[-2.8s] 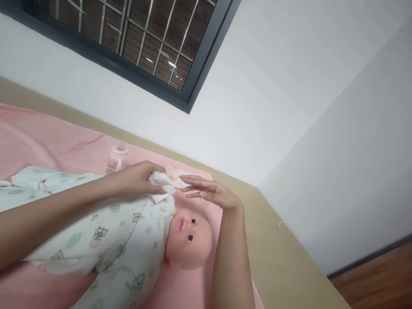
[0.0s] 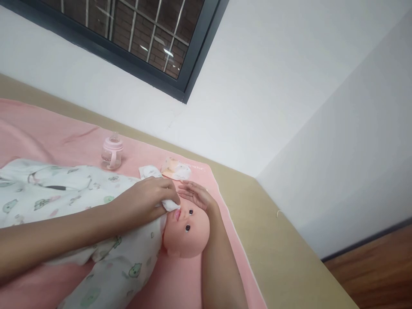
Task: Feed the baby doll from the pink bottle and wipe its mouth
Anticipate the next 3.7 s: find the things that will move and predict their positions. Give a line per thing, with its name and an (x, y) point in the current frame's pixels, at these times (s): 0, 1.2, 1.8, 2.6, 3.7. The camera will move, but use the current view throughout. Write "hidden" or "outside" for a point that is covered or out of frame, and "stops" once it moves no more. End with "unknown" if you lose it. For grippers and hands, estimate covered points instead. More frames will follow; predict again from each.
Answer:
white tissue: (169, 206) (170, 214) (174, 210) (165, 208) (168, 205)

